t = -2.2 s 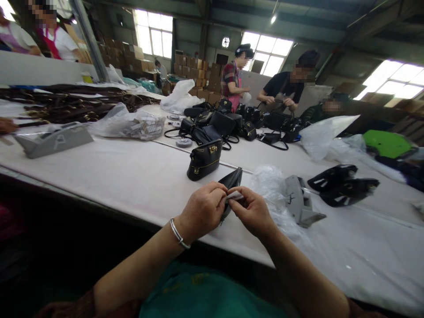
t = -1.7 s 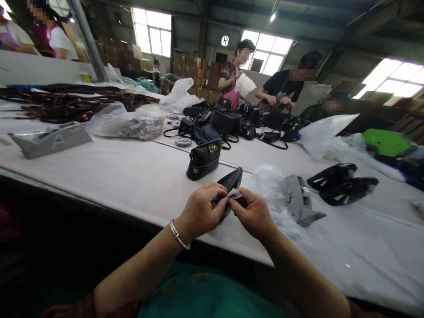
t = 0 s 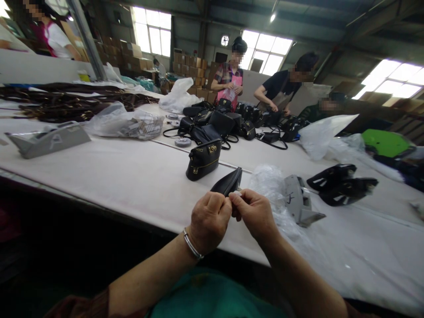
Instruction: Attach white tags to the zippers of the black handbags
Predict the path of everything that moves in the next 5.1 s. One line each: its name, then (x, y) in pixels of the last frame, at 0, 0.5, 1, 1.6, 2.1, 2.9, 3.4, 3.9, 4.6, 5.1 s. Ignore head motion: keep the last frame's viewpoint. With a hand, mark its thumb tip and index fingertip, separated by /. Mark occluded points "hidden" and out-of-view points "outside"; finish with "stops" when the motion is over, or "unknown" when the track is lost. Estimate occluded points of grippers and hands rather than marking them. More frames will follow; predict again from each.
black handbag: (227, 185) (225, 194) (224, 195) (227, 193) (231, 197) (228, 198) (229, 191) (227, 185) (229, 187) (230, 189)
small white tag: (235, 194) (234, 194) (234, 194) (230, 193) (229, 191) (225, 193) (230, 194) stops
left hand: (229, 206)/(231, 206) (228, 197)/(232, 197) (225, 201)/(230, 201) (221, 197)/(225, 198) (226, 198)/(224, 195) (222, 198)/(219, 193) (224, 199)/(227, 198) (225, 202)/(230, 200) stops
right hand: (230, 194)/(234, 205) (232, 195)/(232, 203) (232, 196)/(231, 203) (299, 191)/(300, 186) (314, 197)/(314, 199) (317, 221)/(317, 227) (232, 208)/(229, 214) (231, 202)/(229, 208) (230, 200)/(229, 208) (230, 199)/(227, 202)

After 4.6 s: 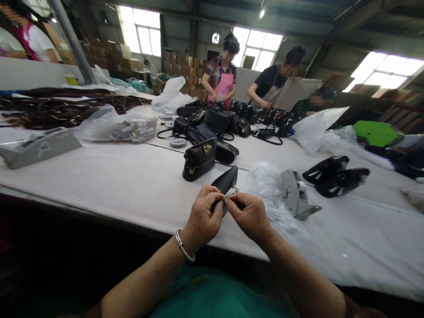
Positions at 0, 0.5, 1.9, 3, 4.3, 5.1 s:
small white tag: (229, 193) (228, 193) (231, 196) (233, 203) (228, 196) (228, 193)
right hand: (227, 199)/(226, 206) (226, 198)/(224, 201) (228, 200)/(227, 202) (230, 197)/(230, 192) (228, 198)/(232, 211) (229, 192)/(238, 207)

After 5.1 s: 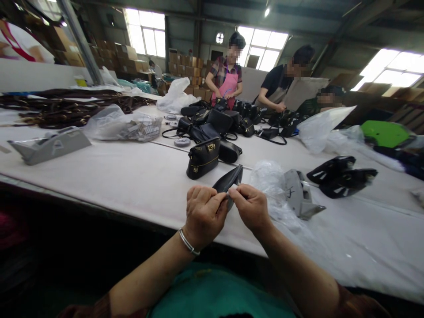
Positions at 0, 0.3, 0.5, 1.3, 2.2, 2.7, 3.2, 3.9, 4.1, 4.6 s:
black handbag: (228, 184) (229, 181) (228, 182) (226, 189) (224, 192) (221, 194) (222, 191) (223, 189) stops
left hand: (225, 200)/(226, 196) (227, 196)/(224, 201) (222, 193)/(221, 198) (220, 197)/(217, 189) (216, 200)/(217, 187) (207, 219)/(208, 211) (214, 226)/(213, 221) (221, 219)/(220, 220) (218, 216)/(218, 222) (208, 217)/(207, 220)
right hand: (231, 189)/(240, 204) (231, 195)/(233, 206) (236, 200)/(231, 193) (228, 207)/(221, 192) (234, 196)/(230, 194) (228, 222)/(223, 221) (222, 223)/(217, 221) (223, 219)/(219, 222) (225, 218)/(222, 221) (226, 212)/(226, 218)

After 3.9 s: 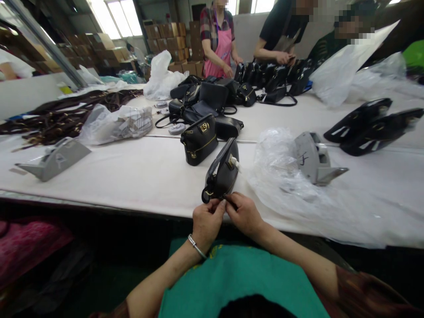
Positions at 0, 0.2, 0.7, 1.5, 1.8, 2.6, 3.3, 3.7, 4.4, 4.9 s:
left hand: (224, 202)/(224, 203) (221, 200)/(222, 205) (211, 202)/(211, 205) (211, 198)/(213, 195) (210, 201)/(213, 198) (209, 197)/(210, 192) (215, 204)/(216, 206) (218, 201)/(218, 203) (219, 203)/(218, 200) (224, 201)/(220, 202)
right hand: (226, 202)/(223, 205) (229, 201)/(226, 204) (228, 194)/(229, 201) (224, 194)/(223, 199) (225, 194)/(224, 198) (226, 196)/(225, 203) (225, 194)/(225, 199) (226, 196)/(224, 199) (288, 168)/(284, 170) (287, 168)/(283, 170)

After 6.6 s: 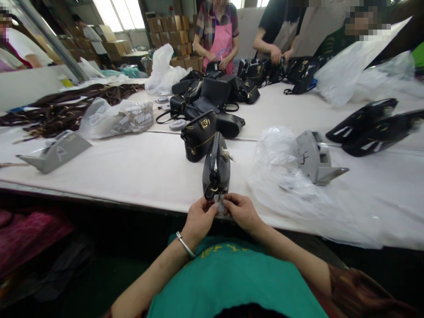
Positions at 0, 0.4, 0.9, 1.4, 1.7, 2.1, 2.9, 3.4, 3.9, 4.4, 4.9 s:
small clear plastic strip: (221, 206) (220, 200) (220, 203) (219, 203) (221, 204) (221, 201) (220, 201) (221, 198) (218, 196) (218, 194) (220, 198)
right hand: (223, 201)/(219, 204) (225, 200)/(221, 200) (221, 199)/(220, 200) (222, 199)/(221, 202) (224, 199)/(222, 202) (222, 198)/(221, 202) (224, 197)/(222, 204) (247, 192)/(243, 193) (338, 156)/(337, 161) (349, 168)/(348, 172) (334, 181)/(334, 185)

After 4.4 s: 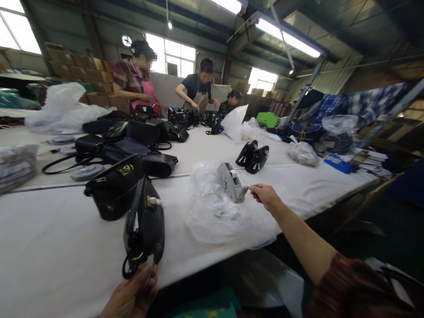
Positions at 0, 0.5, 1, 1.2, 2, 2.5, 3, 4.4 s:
black handbag: (144, 226) (142, 228) (140, 228) (140, 228) (136, 229) (136, 230) (134, 229) (141, 235)
small clear plastic strip: (150, 261) (150, 268) (150, 269) (150, 268) (148, 269) (150, 272) (147, 266) hidden
right hand: (249, 188)/(249, 191) (245, 200)/(247, 203) (154, 267)/(153, 275) (156, 263)/(155, 269) (151, 268)/(144, 273) (152, 268)/(143, 273) (155, 277)/(146, 251) (161, 266)/(156, 238)

